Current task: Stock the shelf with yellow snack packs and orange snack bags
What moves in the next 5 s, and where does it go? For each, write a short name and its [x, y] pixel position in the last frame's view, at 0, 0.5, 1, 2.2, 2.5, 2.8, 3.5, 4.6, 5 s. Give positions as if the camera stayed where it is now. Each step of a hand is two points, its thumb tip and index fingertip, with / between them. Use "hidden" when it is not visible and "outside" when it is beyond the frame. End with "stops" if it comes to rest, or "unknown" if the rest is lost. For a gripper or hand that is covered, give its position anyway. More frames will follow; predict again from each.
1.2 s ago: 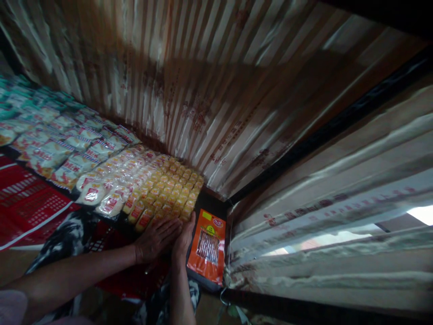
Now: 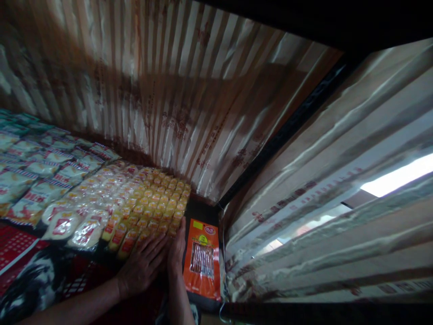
orange snack bag: [202, 258] [202, 258] [202, 258] [202, 258] [202, 258] [202, 258] [202, 258] [195, 262] [192, 277]
left hand: [158, 262]/[171, 249] [158, 262]/[170, 248] [158, 263]/[169, 248] [142, 256]/[149, 237] [139, 256]/[147, 238] [128, 271]/[137, 250] [152, 295]/[166, 275] [173, 302]/[186, 277] [166, 309]/[181, 282]
right hand: [182, 229]/[184, 218] [183, 225]/[182, 214] [175, 249]/[182, 235] [160, 246]/[173, 231] [162, 248]/[176, 233] [163, 252]/[177, 236] [178, 261]/[185, 245] [198, 272]/[203, 258] [200, 279]/[208, 263]

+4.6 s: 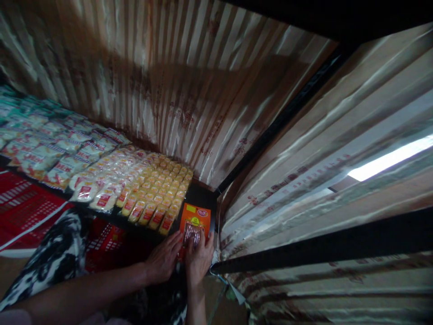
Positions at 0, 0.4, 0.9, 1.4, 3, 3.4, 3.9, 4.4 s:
orange snack bag: [194, 232] [190, 243] [193, 244] [194, 241] [203, 219] [203, 214] [202, 210] [204, 205]
left hand: [173, 259]/[186, 242] [168, 263]/[181, 245] [170, 260]/[180, 248] [178, 246]/[182, 230] [188, 218]/[190, 207] [189, 216]/[193, 207] [192, 212]/[195, 205] [197, 208]/[197, 200]
right hand: [196, 238]/[201, 230] [197, 244]/[205, 235] [202, 247]/[212, 234] [206, 243]/[212, 233] [205, 235]/[209, 229] [208, 229]/[212, 226] [209, 225]/[211, 222] [209, 219]/[211, 214]

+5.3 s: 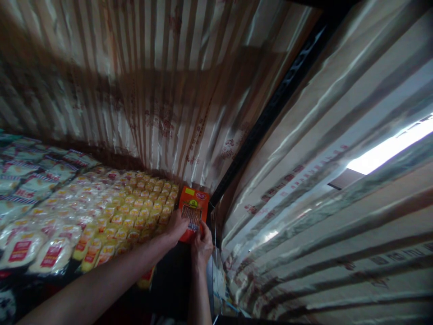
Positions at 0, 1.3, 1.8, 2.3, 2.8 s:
left hand: [187, 220]/[190, 215] [189, 227]/[190, 210] [190, 230]/[189, 217] [189, 230]/[190, 218] [191, 227]/[190, 224]

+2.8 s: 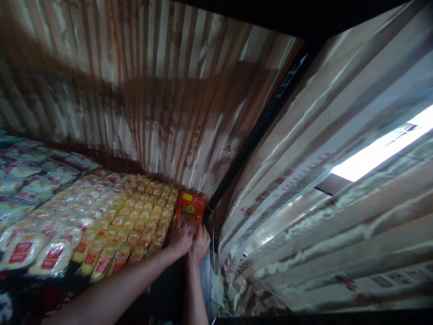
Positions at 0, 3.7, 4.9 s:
right hand: [196, 233]/[197, 224] [200, 224]/[200, 220] [197, 226]/[197, 219]

